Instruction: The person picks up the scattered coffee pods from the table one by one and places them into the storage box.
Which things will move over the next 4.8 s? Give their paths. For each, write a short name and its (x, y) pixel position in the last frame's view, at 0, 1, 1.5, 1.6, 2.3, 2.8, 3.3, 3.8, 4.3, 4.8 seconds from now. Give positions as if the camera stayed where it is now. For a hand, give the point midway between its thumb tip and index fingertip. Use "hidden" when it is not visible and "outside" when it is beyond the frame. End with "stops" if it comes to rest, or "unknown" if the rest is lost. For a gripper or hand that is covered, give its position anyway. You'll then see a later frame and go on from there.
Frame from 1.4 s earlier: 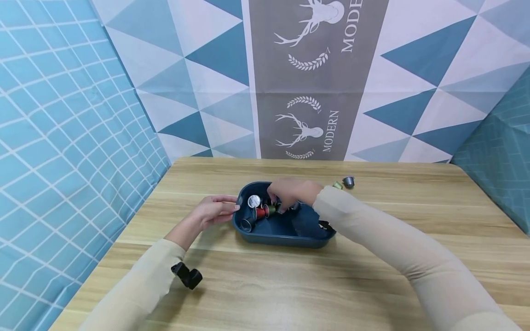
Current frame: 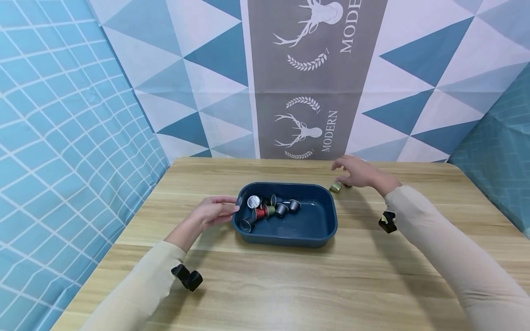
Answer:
dark blue-gray coffee pod: hidden (349, 181) (349, 182) (350, 182) (355, 187) (356, 190) (356, 192) (355, 194) (353, 194) (343, 194)
right hand: (331, 175) (341, 184) (342, 185) (343, 184) (347, 188) (347, 193) (347, 194) (347, 196) (345, 196) (335, 196)

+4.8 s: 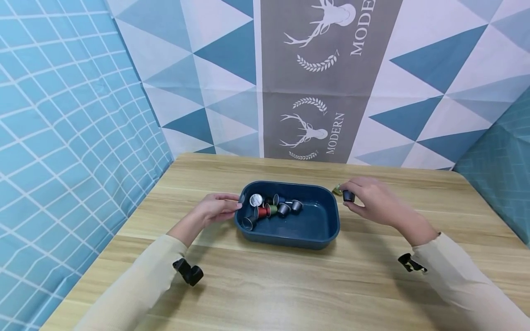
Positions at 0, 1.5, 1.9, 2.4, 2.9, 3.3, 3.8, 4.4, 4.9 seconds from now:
dark blue-gray coffee pod: (349, 196) (301, 195) (291, 195) (285, 199) (293, 205) stops
right hand: (339, 198) (293, 203) (285, 201) (282, 201) (288, 196) (302, 186) (324, 179) (333, 186) (332, 190)

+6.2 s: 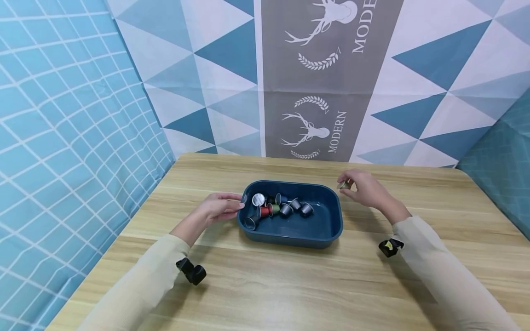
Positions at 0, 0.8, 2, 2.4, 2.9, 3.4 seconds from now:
olive green coffee pod: (344, 185) (340, 188) (335, 201) (332, 203) (313, 208) (301, 213)
right hand: (337, 188) (332, 191) (327, 206) (323, 210) (306, 214) (296, 218)

